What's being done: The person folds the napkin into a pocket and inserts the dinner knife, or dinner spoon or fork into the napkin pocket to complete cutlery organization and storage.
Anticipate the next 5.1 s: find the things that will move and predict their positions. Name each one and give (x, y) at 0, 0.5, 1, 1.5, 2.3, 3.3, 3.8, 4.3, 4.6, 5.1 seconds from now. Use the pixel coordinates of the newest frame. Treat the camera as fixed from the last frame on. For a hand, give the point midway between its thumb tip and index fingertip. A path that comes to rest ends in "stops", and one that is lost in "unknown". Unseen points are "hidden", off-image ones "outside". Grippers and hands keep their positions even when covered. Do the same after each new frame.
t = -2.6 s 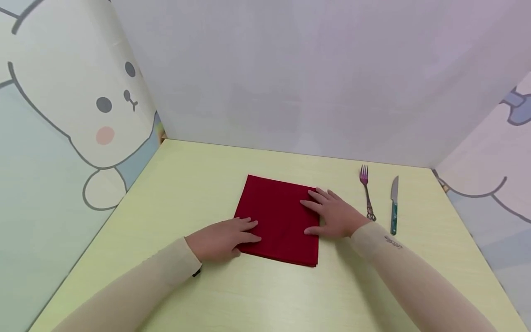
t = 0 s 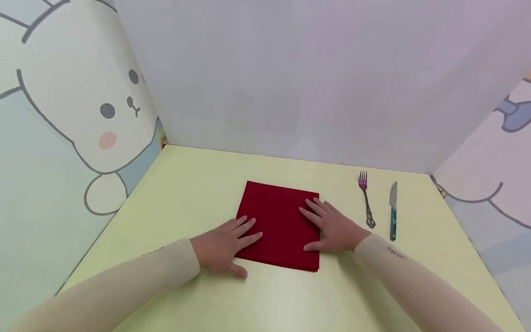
red cloth napkin: (278, 224) (278, 224) (278, 224) (278, 219) (275, 221) (275, 221) (277, 215) (278, 209) (278, 210) (283, 235)
left hand: (254, 258) (250, 252) (256, 250) (297, 264) (313, 266) (309, 262) (311, 254) (316, 256) (313, 253) (298, 226)
right hand: (303, 230) (308, 243) (318, 254) (323, 274) (324, 282) (319, 293) (316, 298) (313, 297) (312, 295) (304, 284)

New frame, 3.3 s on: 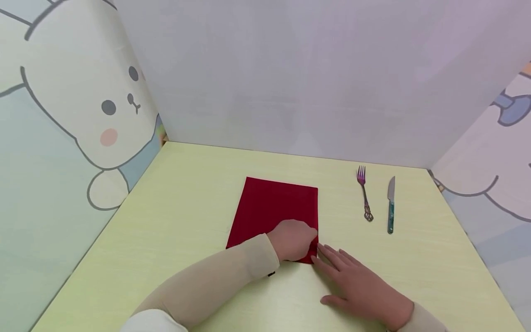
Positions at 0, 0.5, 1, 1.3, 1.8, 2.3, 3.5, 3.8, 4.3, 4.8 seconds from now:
red cloth napkin: (275, 216) (276, 210) (277, 204) (277, 204) (282, 229) (277, 221) stops
left hand: (308, 255) (310, 247) (314, 249) (312, 246) (297, 221) (279, 204) (256, 185) (254, 183) (253, 181) (250, 179)
right hand: (317, 284) (314, 290) (312, 288) (310, 287) (303, 276) (299, 267) stops

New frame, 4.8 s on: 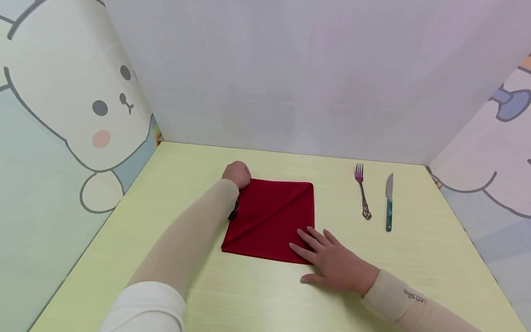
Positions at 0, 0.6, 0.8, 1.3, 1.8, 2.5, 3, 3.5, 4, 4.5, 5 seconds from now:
red cloth napkin: (271, 219) (271, 219) (271, 218) (272, 219) (268, 219) (266, 218) (268, 203) (271, 205) (271, 205) (263, 213) (270, 218)
left hand: (246, 179) (243, 181) (243, 181) (242, 205) (234, 259) (229, 266) (231, 268) (232, 265) stops

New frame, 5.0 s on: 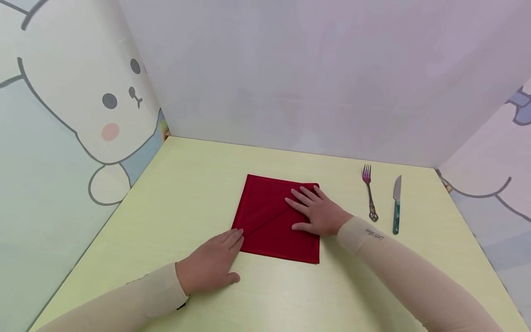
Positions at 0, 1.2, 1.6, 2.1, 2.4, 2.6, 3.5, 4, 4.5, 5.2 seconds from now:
red cloth napkin: (275, 217) (279, 217) (285, 220) (284, 220) (281, 217) (278, 217) (276, 216) (279, 204) (278, 210) (279, 209)
left hand: (238, 261) (263, 239) (281, 227) unknown

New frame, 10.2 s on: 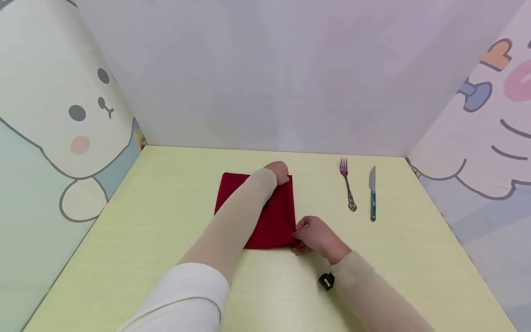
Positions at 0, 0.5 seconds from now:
red cloth napkin: (272, 218) (256, 212)
left hand: (284, 181) (250, 166)
right hand: (294, 238) (300, 224)

